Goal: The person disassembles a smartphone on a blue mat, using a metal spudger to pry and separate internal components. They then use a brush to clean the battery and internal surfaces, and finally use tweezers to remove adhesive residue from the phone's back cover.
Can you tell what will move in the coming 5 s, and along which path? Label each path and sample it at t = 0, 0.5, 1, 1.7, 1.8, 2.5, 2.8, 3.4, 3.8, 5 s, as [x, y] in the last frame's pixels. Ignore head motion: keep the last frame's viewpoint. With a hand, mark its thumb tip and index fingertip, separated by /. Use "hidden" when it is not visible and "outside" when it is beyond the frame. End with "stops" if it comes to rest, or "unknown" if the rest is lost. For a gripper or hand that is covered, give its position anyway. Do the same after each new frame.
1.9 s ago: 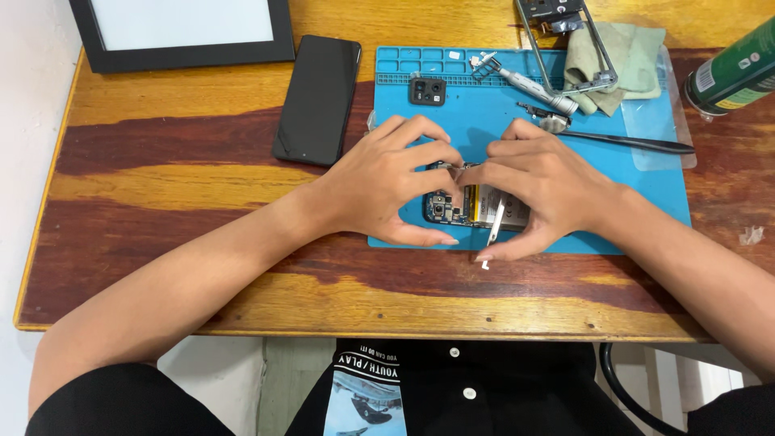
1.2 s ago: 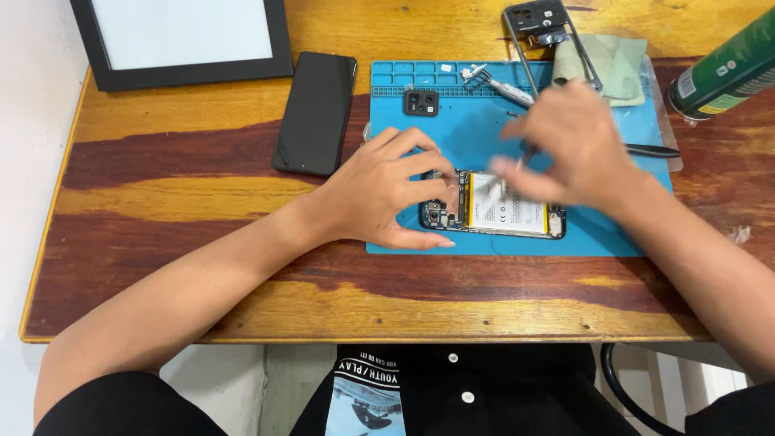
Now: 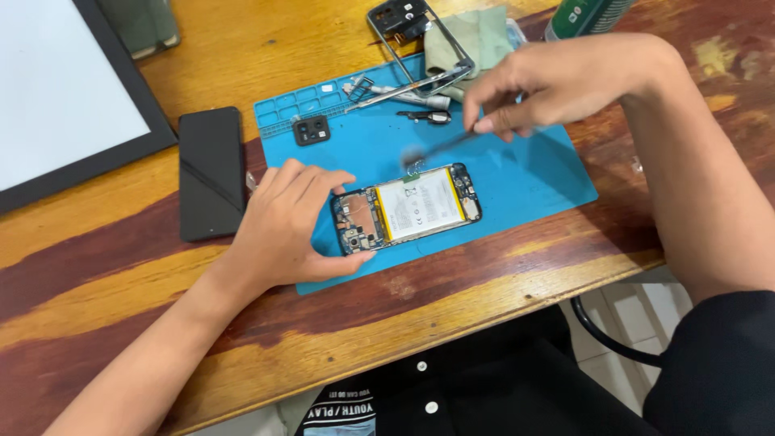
black cleaning brush: [466, 137] [437, 187] [443, 210] [449, 193] [494, 167] [449, 161] [454, 159] [490, 155] [516, 128] [440, 164]
right hand: [483, 136]/[480, 136] [443, 189]/[462, 185] [455, 209]/[470, 201] [456, 198]/[483, 182] [488, 173]/[528, 155] [449, 167]/[482, 156] [456, 164]/[488, 154] [488, 161]/[529, 149] [520, 127]/[558, 119] [443, 166]/[475, 155]

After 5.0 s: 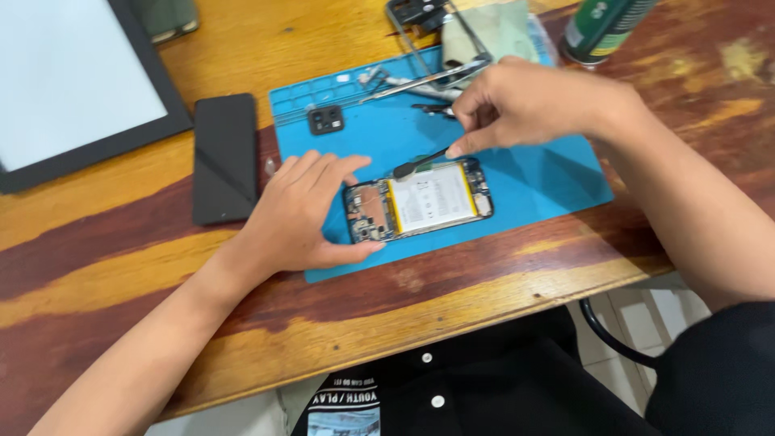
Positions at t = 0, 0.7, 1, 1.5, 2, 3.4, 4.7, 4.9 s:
black cleaning brush: [451, 151] [435, 178] [427, 189] [418, 195] [447, 206] [464, 197] [464, 197] [449, 201]
left hand: [379, 245]/[364, 163] [373, 251]/[360, 172] [375, 251]/[358, 187] [373, 270]/[360, 189] [374, 259]/[360, 188] stops
right hand: [454, 154]/[486, 142] [439, 185]/[472, 169] [433, 194]/[465, 178] [426, 204]/[452, 184] [456, 207]/[482, 185] [471, 203]/[503, 183] [470, 203]/[506, 178] [453, 210]/[487, 185]

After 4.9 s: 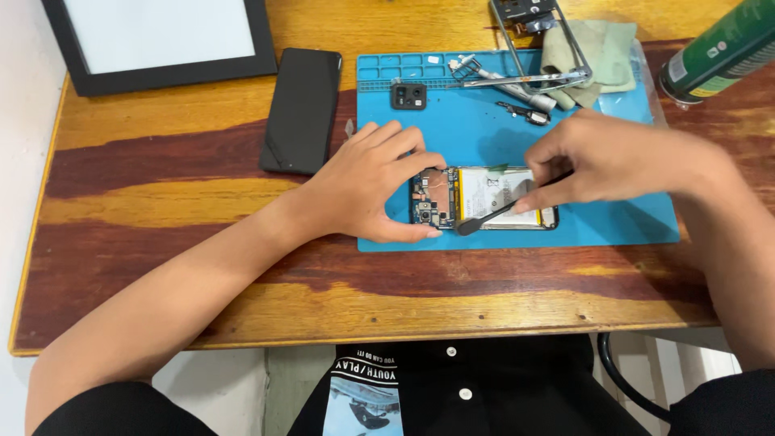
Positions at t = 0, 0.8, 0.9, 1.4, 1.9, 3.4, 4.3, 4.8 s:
black cleaning brush: [517, 203] [508, 151] [501, 153] [481, 168] [468, 183] [513, 176] [514, 190] [512, 185]
right hand: [520, 213]/[561, 197] [505, 163]/[542, 157] [498, 165]/[532, 158] [479, 182]/[512, 175] [466, 195]/[498, 190] [510, 192]/[567, 176] [515, 201]/[558, 184] [505, 201]/[561, 184]

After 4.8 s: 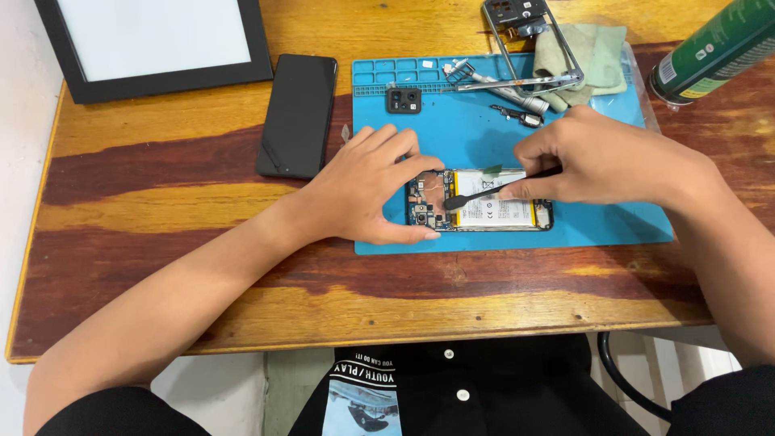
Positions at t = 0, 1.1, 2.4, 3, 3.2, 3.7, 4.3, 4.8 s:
black cleaning brush: [509, 185] [492, 210] [541, 164] [509, 167] [539, 146] [552, 145] [549, 163] [533, 154]
right hand: [502, 201]/[556, 183] [485, 228]/[518, 209] [536, 178]/[603, 158] [511, 178]/[569, 163] [532, 160]/[590, 155] [550, 159]/[614, 151] [554, 174]/[618, 154] [529, 168]/[589, 156]

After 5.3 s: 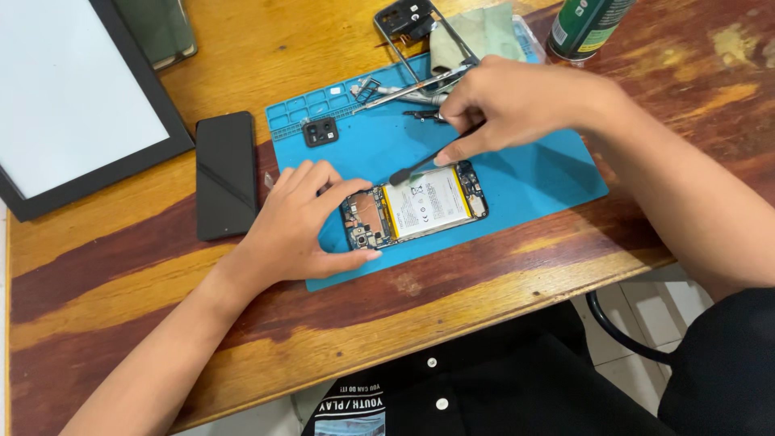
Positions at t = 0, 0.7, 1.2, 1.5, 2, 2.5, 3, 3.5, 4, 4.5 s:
black cleaning brush: [441, 153] [468, 164] [457, 156] [455, 163] [474, 152] [475, 189] [463, 203] [482, 152] [443, 227] [443, 220]
right hand: [446, 163]/[491, 138] [463, 173]/[518, 142] [454, 161]/[513, 133] [451, 168]/[510, 137] [471, 158]/[527, 125] [470, 190]/[526, 147] [461, 207]/[512, 167] [501, 178]/[523, 156] [476, 220]/[473, 210] [478, 227]/[477, 207]

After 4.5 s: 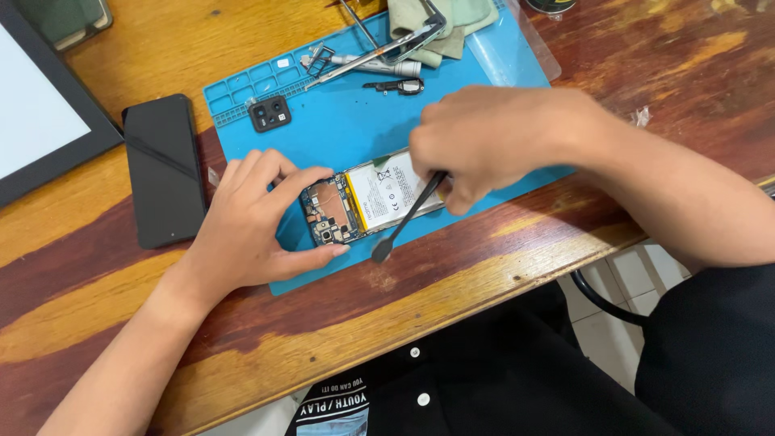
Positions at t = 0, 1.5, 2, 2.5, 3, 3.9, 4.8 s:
black cleaning brush: [419, 202] [437, 164] [455, 175] [473, 162] [377, 112] [379, 124] [379, 124]
opened smartphone with exposed battery: [374, 196] [374, 196] [374, 196] [374, 196] [357, 209] [350, 214] [343, 215]
left hand: [340, 252]/[327, 177] [339, 255]/[323, 180] [338, 253]/[323, 180] [339, 253]/[324, 180] [315, 262]/[303, 190] [314, 267]/[294, 202] [314, 269]/[287, 200]
right hand: [457, 208]/[454, 186] [451, 170]/[498, 138] [460, 176]/[501, 147] [474, 163]/[521, 122] [404, 117]/[388, 97] [432, 215]/[476, 189] [383, 115]/[399, 94]

